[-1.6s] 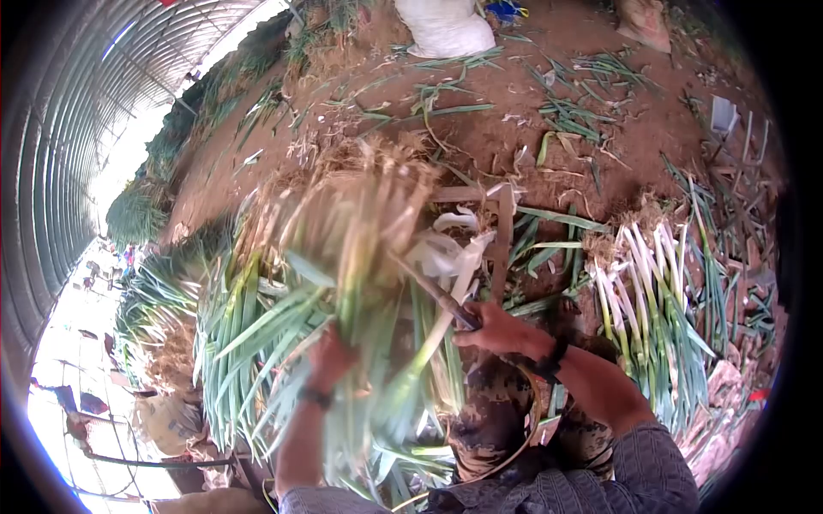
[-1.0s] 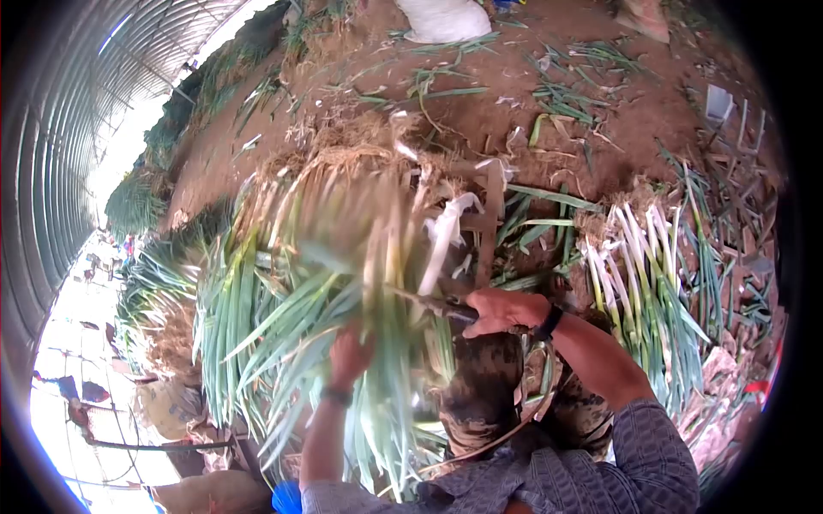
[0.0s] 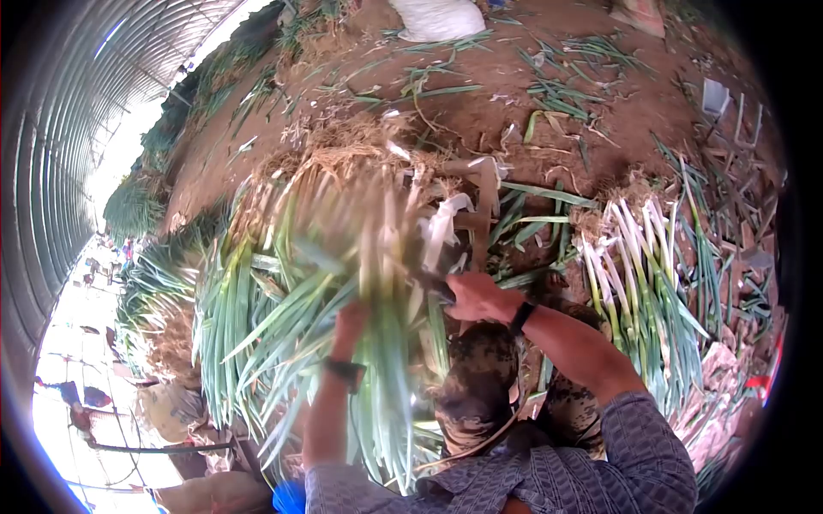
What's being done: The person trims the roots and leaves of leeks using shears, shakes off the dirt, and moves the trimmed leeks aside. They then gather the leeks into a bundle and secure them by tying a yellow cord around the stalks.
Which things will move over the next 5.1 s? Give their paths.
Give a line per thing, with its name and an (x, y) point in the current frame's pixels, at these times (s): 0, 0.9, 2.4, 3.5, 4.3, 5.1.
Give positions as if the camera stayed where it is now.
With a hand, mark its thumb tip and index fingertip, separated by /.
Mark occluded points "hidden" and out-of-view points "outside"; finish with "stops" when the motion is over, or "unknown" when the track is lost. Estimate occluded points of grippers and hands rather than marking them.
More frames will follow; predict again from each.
air blow gun with yellow hose: (435, 287) (421, 327) (423, 279) (432, 289) (474, 253) (492, 273)
leek with slender white stalk: (366, 289) (335, 288) (348, 289) (378, 333) (423, 327) (442, 311)
left hand: (365, 307)/(365, 309) (323, 284)/(333, 281) (349, 293)/(356, 282) (381, 343)/(374, 337) (427, 336)/(421, 328) (435, 332)/(428, 326)
right hand: (450, 306)/(457, 290) (455, 340)/(451, 328) (442, 304)/(450, 286) (446, 313)/(457, 296) (483, 289)/(496, 276) (506, 298)/(516, 287)

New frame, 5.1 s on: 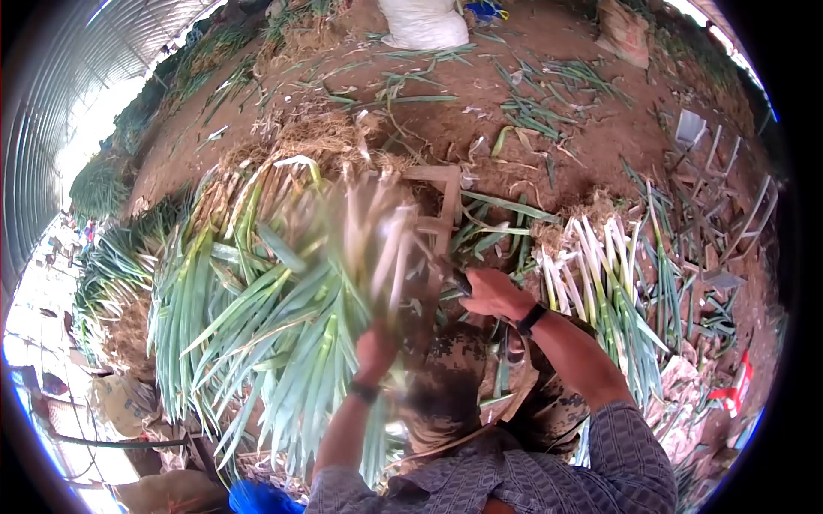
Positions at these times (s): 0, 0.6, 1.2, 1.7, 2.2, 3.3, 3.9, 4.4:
air blow gun with yellow hose: (453, 276) (431, 276) (421, 286) (419, 283) (403, 291) (382, 302) (391, 266) (400, 279)
leek with thick white stalk: hidden hidden hidden (345, 245) (353, 290) (317, 271) (347, 284) (337, 295)
left hand: (392, 332)/(386, 326) (405, 316)/(399, 308) (332, 313)/(330, 305) (340, 251)/(325, 241) (349, 303)/(335, 297) (319, 278)/(307, 281) (345, 297)/(336, 295) (344, 307)/(339, 295)
right hand: (466, 301)/(476, 291) (446, 307)/(455, 292) (439, 314)/(444, 300) (435, 307)/(441, 290) (427, 316)/(430, 302) (406, 320)/(410, 301) (399, 291)/(407, 278) (414, 303)/(421, 286)

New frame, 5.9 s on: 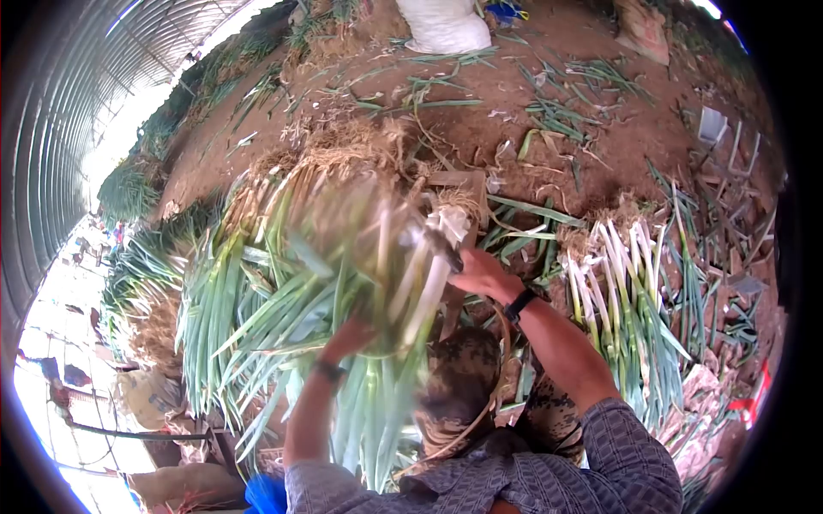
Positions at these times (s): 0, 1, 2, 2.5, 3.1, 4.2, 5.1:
air blow gun with yellow hose: (442, 248) (413, 315) (430, 301) (437, 278) (437, 266) (437, 287) (440, 274)
leek with thick white stalk: (396, 315) (414, 316) (414, 316) (414, 316) (414, 316) hidden hidden
leek with long green leaves: hidden (360, 261) (379, 285) (382, 262) (385, 303) (404, 303) hidden
left hand: (383, 332)/(369, 336) (361, 305)/(361, 309) (378, 320)/(372, 316) (390, 270)/(381, 261) (391, 316)/(385, 310) (366, 291)/(364, 278) (360, 275)/(366, 276)
right hand: (453, 279)/(465, 276) (436, 337)/(440, 316) (453, 327)/(461, 317) (453, 306)/(460, 296) (444, 295)/(455, 286) (451, 312)/(458, 302) (451, 305)/(462, 293)

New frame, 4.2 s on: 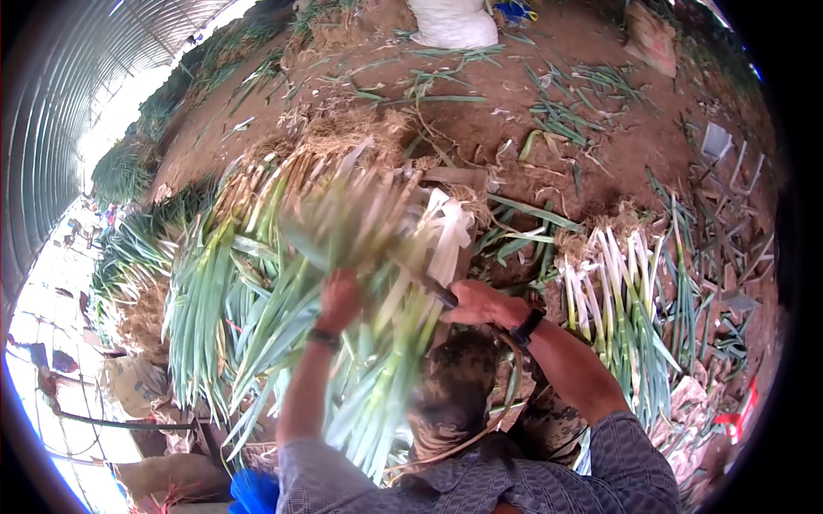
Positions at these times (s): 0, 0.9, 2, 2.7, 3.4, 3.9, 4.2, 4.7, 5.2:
air blow gun with yellow hose: (435, 288) (439, 274) (419, 320) (421, 299) (416, 290) (414, 284) (404, 337) (395, 343) (398, 328)
large leek with long white stalk: hidden hidden (338, 301) (338, 289) (354, 323) (356, 322) (321, 297) (305, 288) (325, 278)
left hand: (359, 288)/(359, 275) (355, 270)/(360, 272) (340, 318)/(337, 324) (344, 309)/(347, 303) (359, 349)/(351, 336) (359, 353)/(348, 338) (327, 320)/(325, 311) (305, 308)/(309, 294) (332, 299)/(334, 298)
right hand: (449, 315)/(455, 305) (449, 308)/(461, 295) (436, 348)/(447, 326) (438, 328)/(445, 305) (435, 314)/(443, 300) (432, 312)/(440, 299) (430, 357)/(433, 342) (421, 362)/(422, 337) (424, 356)/(423, 325)

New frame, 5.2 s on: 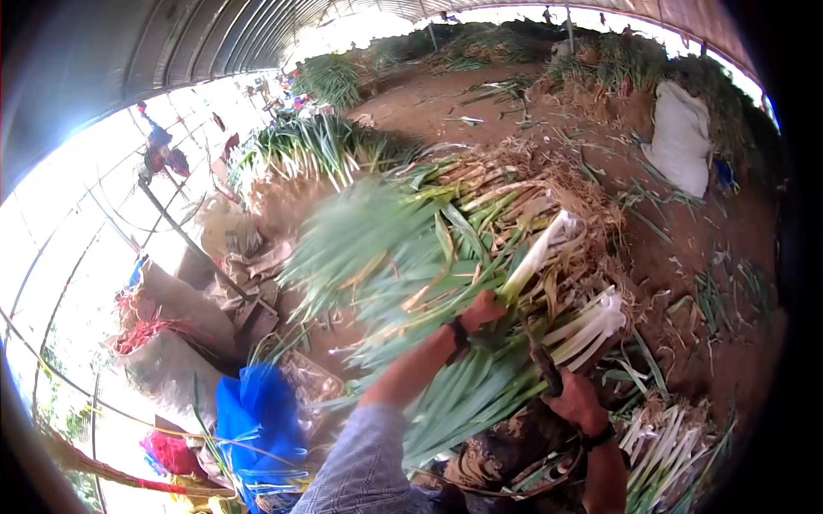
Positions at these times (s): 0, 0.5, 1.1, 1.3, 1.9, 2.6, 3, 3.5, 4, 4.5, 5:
air blow gun with yellow hose: (544, 364) (553, 355) (552, 373) (554, 368) (579, 349) (571, 362) (589, 349) (595, 355) (579, 351) (588, 343) (580, 351)
large leek with long white stalk: (509, 290) (518, 290) (525, 292) (529, 296) (520, 354) (523, 325) (532, 326) (546, 361) (524, 381) stops
leek with loose yellowish skin: hidden hidden hidden hidden hidden hidden hidden hidden hidden (522, 299) (509, 310)
left hand: (502, 309)/(502, 309) (504, 293)/(508, 295) (514, 270)/(521, 287) (524, 278)/(528, 297) (511, 373)/(499, 369) (525, 321)/(524, 327) (530, 326)/(528, 331) (553, 365)/(548, 355) (514, 314)/(513, 304) (509, 315)/(502, 300) (508, 317)/(503, 311)
right hand: (545, 396)/(560, 375) (552, 380)/(566, 372) (553, 401)/(566, 384) (557, 397)/(569, 381) (575, 379)/(582, 375) (569, 389)/(577, 385) (579, 378)/(588, 376) (587, 381)/(597, 382) (579, 378)/(590, 378) (585, 368)/(592, 369) (577, 377)/(584, 376)

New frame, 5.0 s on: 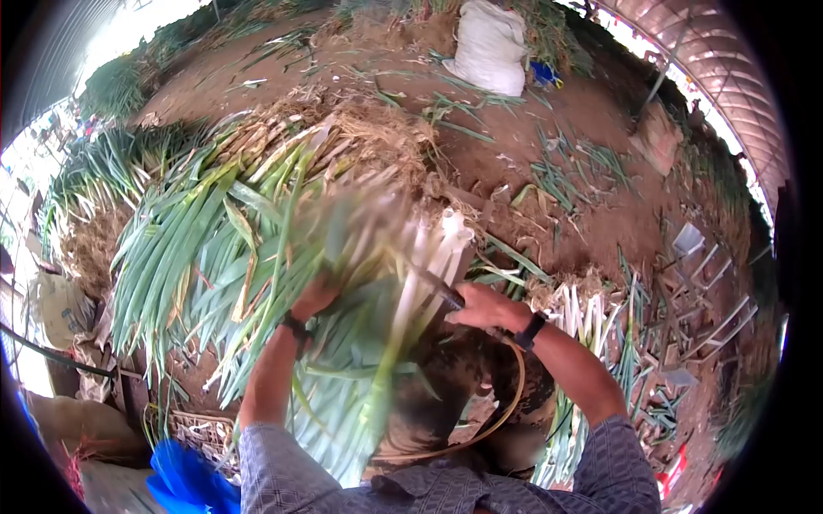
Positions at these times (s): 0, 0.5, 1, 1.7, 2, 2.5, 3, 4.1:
air blow gun with yellow hose: (440, 288) (418, 317) (418, 336) (449, 350) (449, 343) (462, 324) (420, 313) (446, 317)
leek with loose yellowish skin: (341, 272) (339, 281) (315, 298) (341, 299) (354, 305) (357, 301) (339, 308) (347, 286)
left hand: (343, 282)/(334, 275) (338, 285)/(339, 272) (318, 313)/(309, 302) (333, 314)/(324, 291) (347, 319)/(342, 316) (346, 324)/(340, 325) (331, 325)/(324, 332) (370, 313)/(356, 295)
right hand: (450, 315)/(458, 310) (433, 345)/(442, 331) (436, 365)/(445, 351) (464, 381)/(471, 357) (461, 375)/(465, 348) (474, 354)/(486, 342) (435, 342)/(445, 331) (460, 349)/(468, 333)

